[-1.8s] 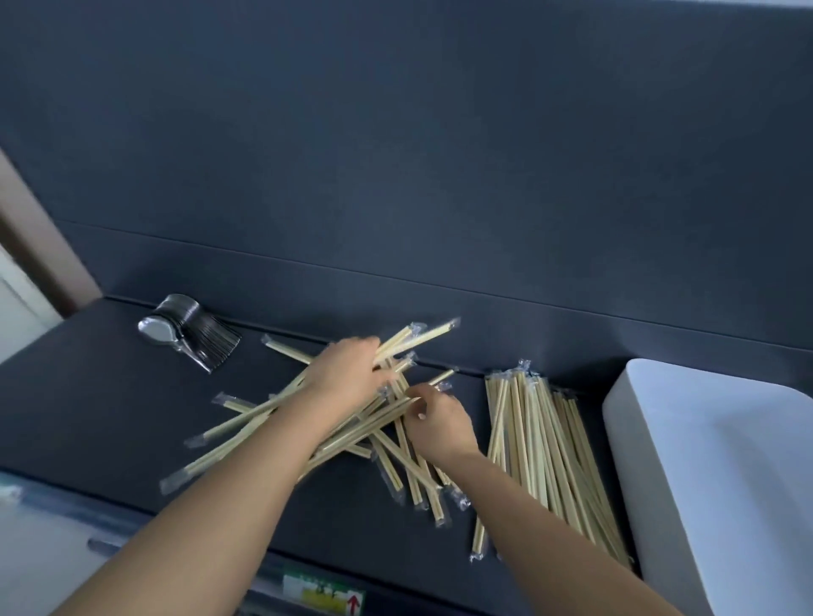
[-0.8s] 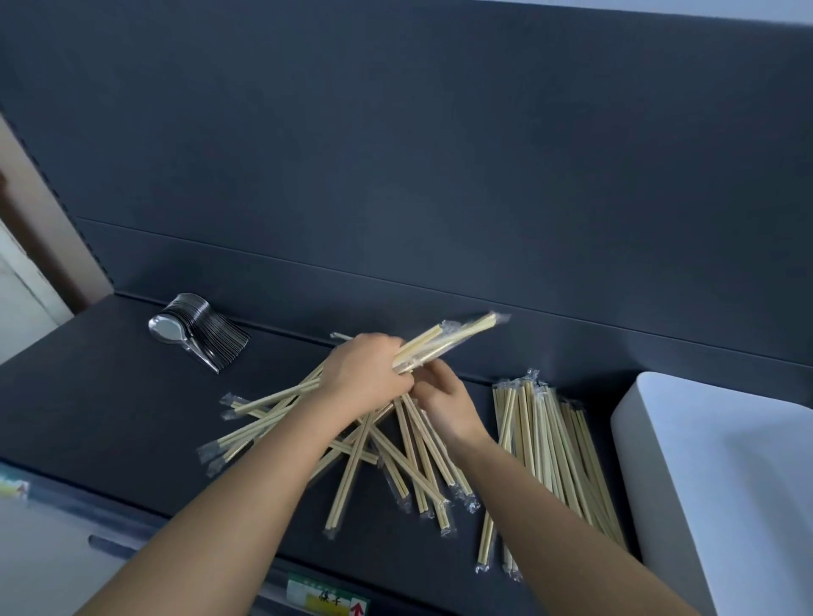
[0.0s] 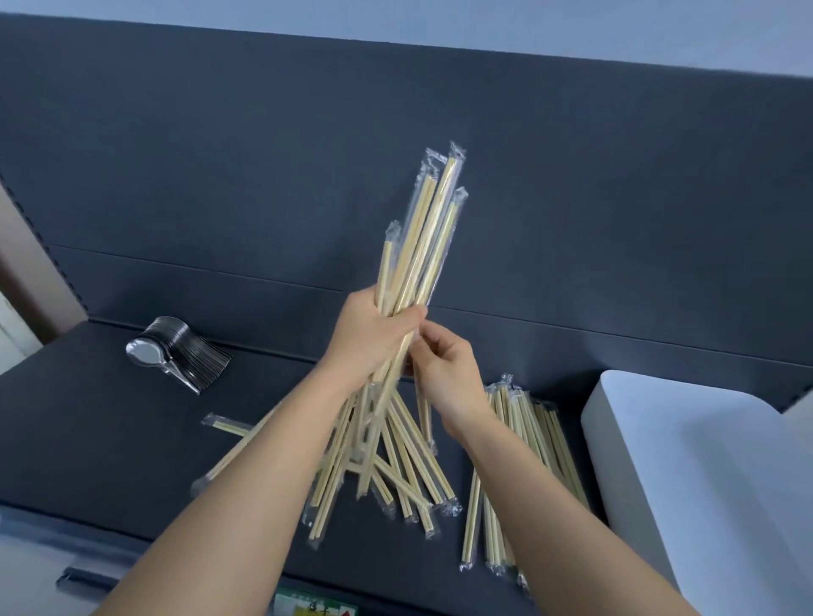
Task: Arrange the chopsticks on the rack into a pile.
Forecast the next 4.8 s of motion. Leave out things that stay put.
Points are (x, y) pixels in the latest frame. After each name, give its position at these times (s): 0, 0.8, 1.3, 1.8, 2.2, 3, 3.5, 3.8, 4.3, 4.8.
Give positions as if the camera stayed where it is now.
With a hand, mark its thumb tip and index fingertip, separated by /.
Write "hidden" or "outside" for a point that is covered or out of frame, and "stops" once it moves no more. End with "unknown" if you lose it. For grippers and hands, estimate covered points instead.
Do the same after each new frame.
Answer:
bunch of wrapped wooden chopsticks: (396, 330) (423, 379) (457, 362) (489, 431) (494, 473) (394, 452) (370, 430) (372, 383) (387, 342) (392, 344)
left hand: (421, 310)/(413, 315) (430, 379)/(448, 373) (478, 348)/(486, 365) (488, 438)/(477, 393) (473, 456)/(462, 406) (369, 436)/(325, 392) (330, 411)/(326, 391) (329, 384)/(331, 364) (402, 339)/(391, 334) (407, 321)/(405, 339)
right hand: (412, 333)/(389, 336) (394, 371)/(406, 352) (441, 338)/(449, 345) (490, 389)/(501, 405) (494, 421)/(509, 402) (376, 468)/(413, 415) (390, 450)/(403, 443) (400, 405)/(406, 403) (390, 375)/(389, 370) (370, 371)/(371, 346)

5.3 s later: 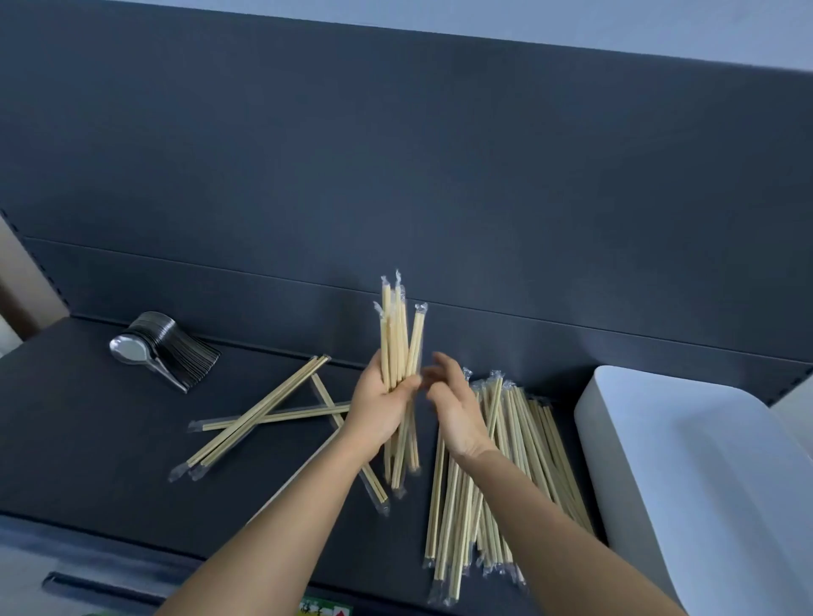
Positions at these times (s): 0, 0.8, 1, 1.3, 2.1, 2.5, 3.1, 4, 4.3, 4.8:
bunch of wrapped wooden chopsticks: (400, 381) (433, 432) (463, 476) (475, 478) (471, 474) (450, 456) (437, 471) (477, 479) (461, 482) (448, 456)
left hand: (418, 374)/(414, 349) (451, 424)/(438, 420) (442, 453)/(443, 441) (406, 430)/(397, 411) (336, 446)/(338, 418) (380, 374)/(374, 374) (377, 405)/(377, 419) (474, 443)/(425, 414) (476, 447)/(454, 442) (462, 435)/(454, 416)
right hand: (423, 384)/(423, 354) (428, 378)/(464, 356) (439, 425)/(447, 399) (427, 437)/(417, 427) (414, 450)/(412, 424) (400, 361)/(421, 332) (350, 332)/(344, 306) (480, 429)/(517, 450) (452, 419)/(474, 447) (443, 408)/(449, 412)

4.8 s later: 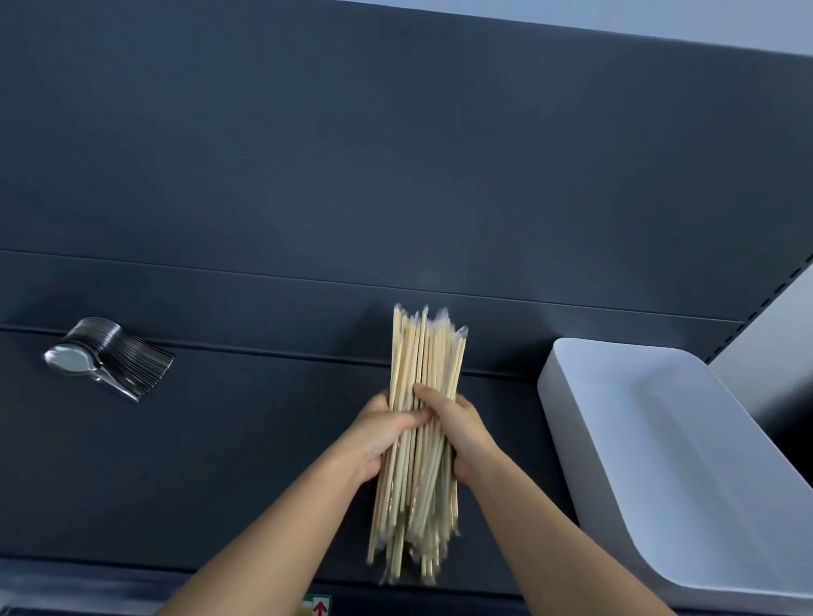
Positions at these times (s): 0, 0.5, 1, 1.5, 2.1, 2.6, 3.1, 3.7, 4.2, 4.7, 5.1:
bunch of wrapped wooden chopsticks: (419, 438) (418, 380) (415, 379) (417, 379) (406, 381) (409, 377) (407, 375) (313, 364) (305, 373) (319, 380) (307, 385)
left hand: (432, 416)/(423, 398) (415, 398)/(411, 338) (427, 411)/(418, 352) (434, 412)/(423, 357) (435, 433)/(406, 358) (429, 424)/(404, 360) (424, 420)/(393, 318) (307, 404)/(341, 333) (303, 402)/(347, 343) (328, 422)/(337, 336) (259, 347)/(237, 334)
right hand: (411, 392)/(418, 395) (401, 370)/(403, 338) (387, 370)/(417, 330) (380, 376)/(417, 331) (373, 383)/(400, 339) (375, 376)/(395, 343) (400, 342)/(394, 326) (349, 334)/(322, 337) (341, 367)/(355, 380) (351, 371)/(376, 354) (357, 374)/(374, 355)

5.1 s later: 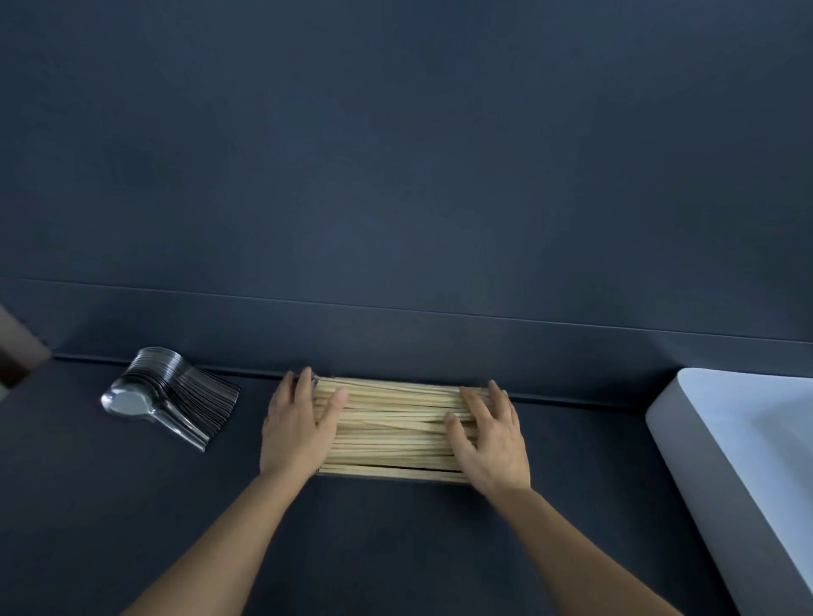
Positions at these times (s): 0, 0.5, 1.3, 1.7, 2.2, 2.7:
bunch of wrapped wooden chopsticks: (394, 428) (401, 433) (405, 437) (405, 439) (404, 440) (400, 444)
left hand: (340, 387)/(307, 365) (341, 394)/(321, 364) (386, 436)/(368, 396) (395, 462)/(365, 413) (353, 405)/(322, 373) (391, 503)/(367, 398)
right hand: (448, 414)/(461, 388) (446, 419)/(473, 385) (436, 424)/(447, 396) (452, 435)/(450, 412) (473, 428)/(477, 401) (419, 461)/(448, 410)

